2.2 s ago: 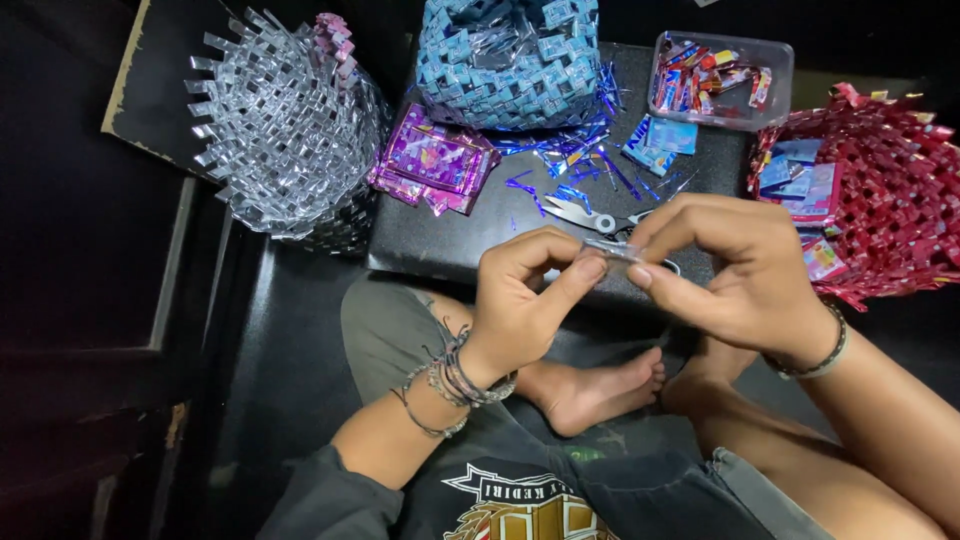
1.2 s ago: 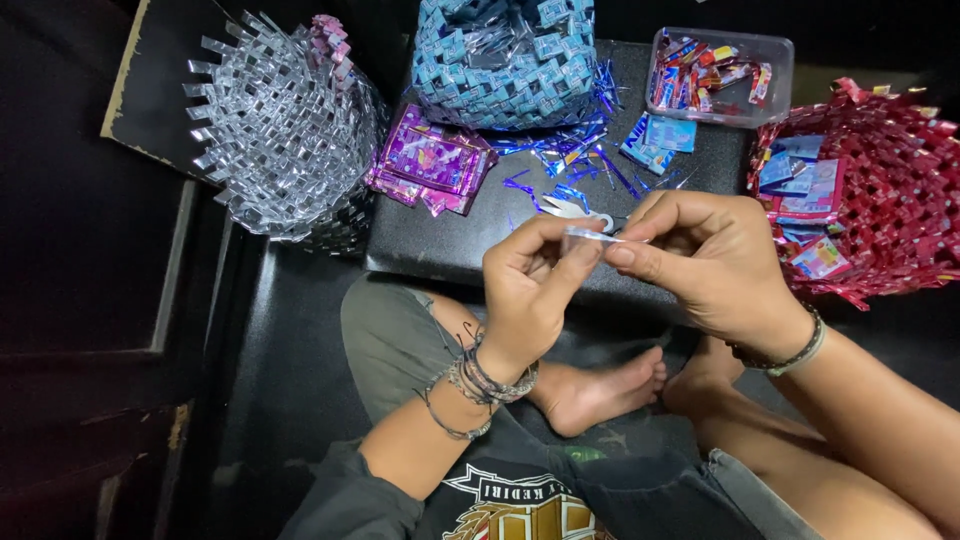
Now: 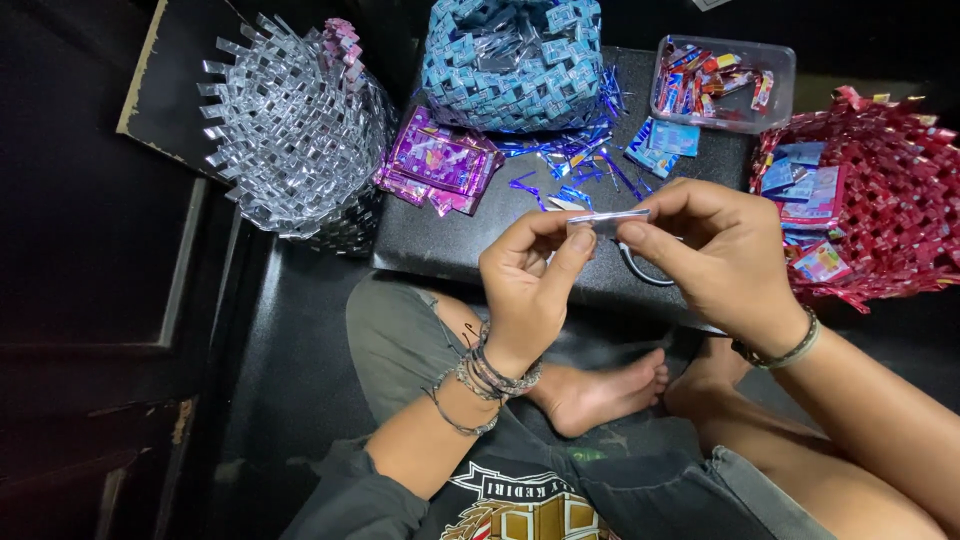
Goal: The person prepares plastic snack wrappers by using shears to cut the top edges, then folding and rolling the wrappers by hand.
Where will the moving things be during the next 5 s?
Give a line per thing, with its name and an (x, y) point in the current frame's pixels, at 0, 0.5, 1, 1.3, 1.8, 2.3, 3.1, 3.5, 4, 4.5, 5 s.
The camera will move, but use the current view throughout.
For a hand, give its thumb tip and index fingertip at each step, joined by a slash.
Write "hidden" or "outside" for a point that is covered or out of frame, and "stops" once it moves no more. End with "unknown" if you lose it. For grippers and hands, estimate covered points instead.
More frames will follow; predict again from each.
small blue and silver foil wrapper: (606, 222) (603, 226) (602, 232) (605, 233) (602, 243) (600, 232) (609, 241) (604, 244) (608, 236) (611, 244) (611, 247)
left hand: (585, 243)/(582, 225) (579, 240)/(578, 235) (577, 249)/(576, 241) (594, 247)/(597, 226) (579, 246)/(587, 230) (576, 244)/(586, 227) (599, 251)/(601, 236) (583, 246)/(592, 230) (576, 239)/(587, 222) (584, 248)/(594, 239) (566, 247)/(597, 217)
right hand: (630, 235)/(636, 228) (633, 230)/(633, 233) (624, 240)/(620, 220) (627, 241)/(625, 226) (634, 246)/(627, 231) (644, 239)/(624, 220) (626, 252)/(619, 236) (634, 248)/(621, 235) (641, 246)/(618, 223) (642, 248)/(620, 230) (648, 254)/(629, 234)

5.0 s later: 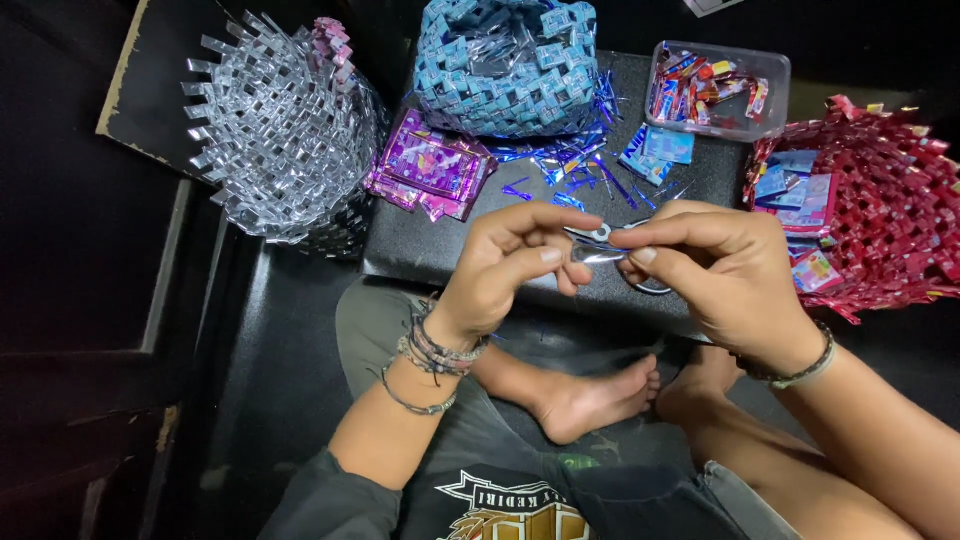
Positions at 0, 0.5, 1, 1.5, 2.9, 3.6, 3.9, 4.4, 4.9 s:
small blue and silver foil wrapper: (603, 253) (610, 255) (613, 255) (612, 257) (611, 266) (604, 256) (605, 266) (606, 270) (605, 284)
left hand: (558, 253)/(590, 224) (593, 239)/(589, 286) (593, 249)/(577, 284) (597, 251)/(579, 286) (591, 268)/(576, 301) (579, 268)/(573, 296) (591, 257)/(581, 301) (592, 277)/(577, 317) (591, 268)/(589, 321)
right hand: (640, 261)/(622, 241) (635, 263)/(616, 243) (650, 243)/(620, 243) (624, 250)/(613, 253) (629, 280)/(608, 253) (647, 250)/(619, 231) (620, 246)/(610, 273) (619, 242)/(625, 281) (620, 254)/(624, 288)

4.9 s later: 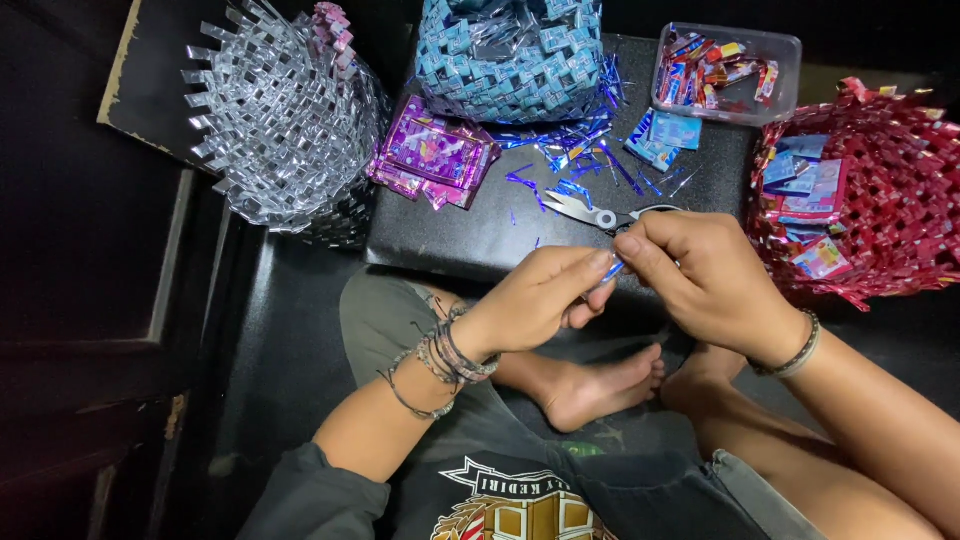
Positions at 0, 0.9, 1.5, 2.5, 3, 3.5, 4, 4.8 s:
left hand: (600, 254)/(596, 308) (602, 268)/(584, 331) (607, 287)/(599, 332) (612, 276)/(597, 331) (602, 269)/(600, 320) (597, 269)/(604, 302) (588, 270)/(602, 282) (575, 251)/(591, 242)
right hand: (630, 239)/(633, 274) (629, 257)/(645, 300) (636, 259)/(658, 290) (637, 258)/(658, 295) (634, 269)/(642, 288) (632, 271)/(625, 263) (628, 272)/(621, 265) (629, 253)/(631, 241)

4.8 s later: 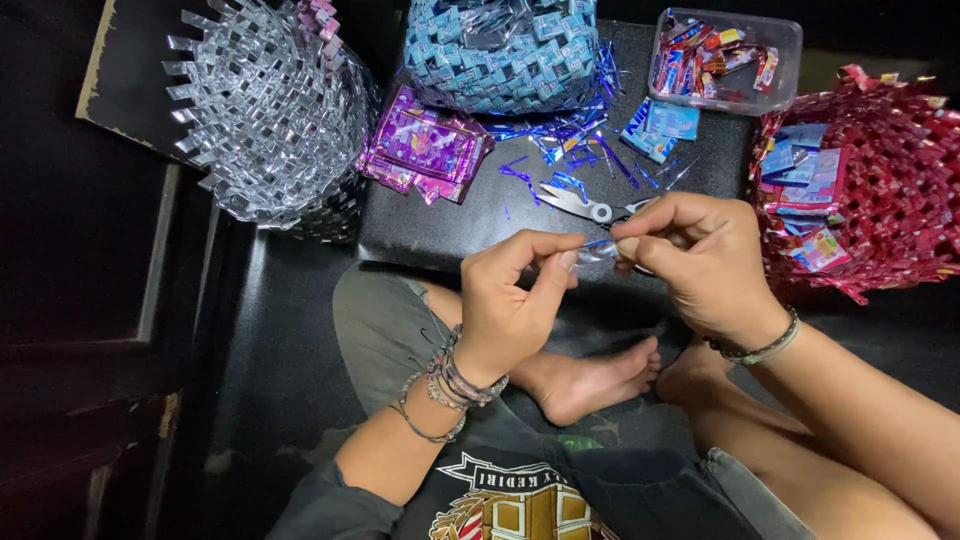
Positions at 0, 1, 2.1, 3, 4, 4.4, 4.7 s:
small blue and silver foil wrapper: (597, 252) (580, 262) (589, 276) (600, 278) (591, 272) stops
left hand: (569, 248)/(586, 239) (556, 260)/(570, 260) (534, 241)/(581, 247) (577, 273)/(573, 312) (567, 275)/(567, 311) (561, 274)/(562, 312) (585, 285)/(585, 256)
right hand: (625, 248)/(627, 235) (608, 269)/(602, 252) (625, 271)/(619, 268) (624, 266)/(607, 266) (611, 258)/(602, 256) (617, 272)/(613, 254) (626, 256)/(626, 244)

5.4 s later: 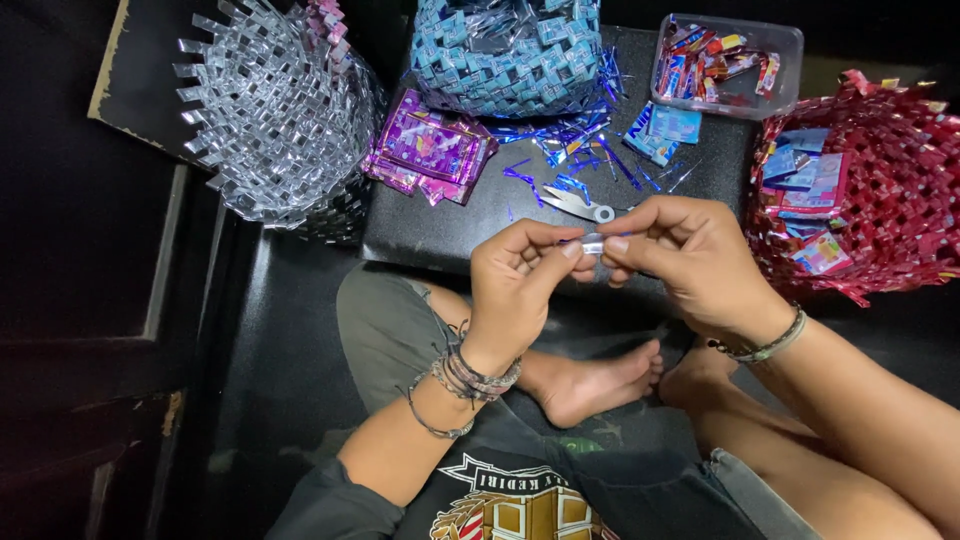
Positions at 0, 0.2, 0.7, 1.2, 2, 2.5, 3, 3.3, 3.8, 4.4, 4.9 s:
small blue and silver foil wrapper: (593, 246) (592, 241) (608, 265) (603, 280) (607, 279) (593, 279) (603, 277) (607, 275) (607, 272) (609, 283) (614, 289)
left hand: (576, 244)/(579, 232) (563, 241)/(573, 228) (559, 279)/(583, 274) (589, 266)/(580, 319) (582, 284)/(574, 317) (569, 270)/(565, 315) (582, 276)/(576, 315) (583, 282)/(577, 319) (586, 275)/(584, 317) (606, 305)/(597, 326) (583, 273)/(605, 322)
right hand: (612, 245)/(611, 230) (622, 241)/(617, 224) (648, 258)/(634, 259) (647, 272)/(628, 277) (646, 231)/(603, 254) (610, 271)/(615, 293) (619, 258)/(625, 296) (628, 246)/(631, 298) (616, 272)/(624, 302) (624, 263)/(646, 306) (636, 256)/(652, 300)

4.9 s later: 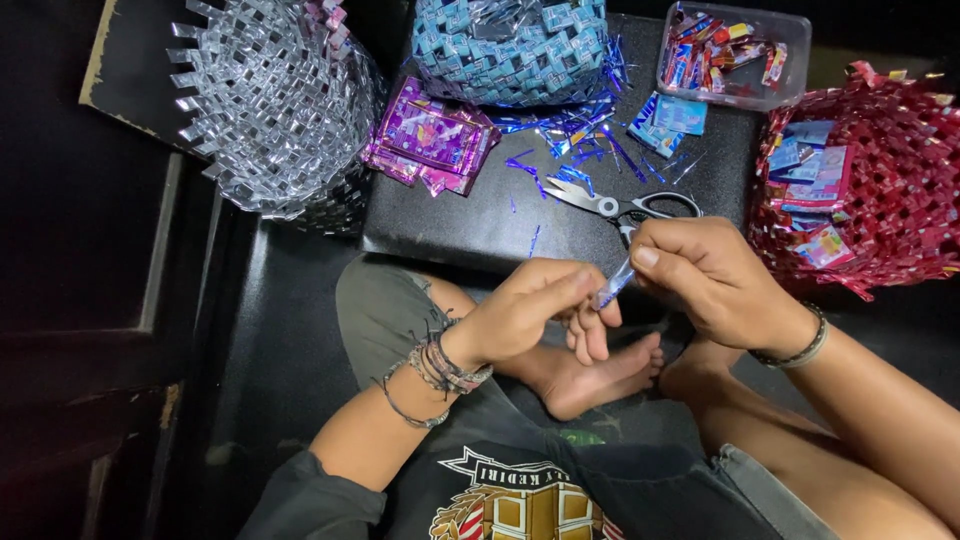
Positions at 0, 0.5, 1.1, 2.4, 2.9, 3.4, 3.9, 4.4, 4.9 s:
small blue and silver foil wrapper: (617, 283) (622, 280) (625, 280) (631, 282) (627, 270) (628, 282) (612, 259) (600, 220) (587, 219)
left hand: (586, 268)/(607, 317) (599, 277)/(593, 326) (600, 292)/(599, 338) (618, 299)/(609, 350) (612, 292)/(606, 335) (616, 297)/(608, 352) (585, 266)/(562, 311) (592, 233)/(594, 212) (593, 241)/(596, 228)
right hand: (640, 250)/(655, 295) (637, 249)/(659, 296) (647, 256)/(666, 286) (652, 256)/(668, 289) (649, 257)/(651, 280) (633, 252)/(653, 296) (642, 252)/(618, 218) (633, 202)/(619, 187) (612, 208)/(602, 201)

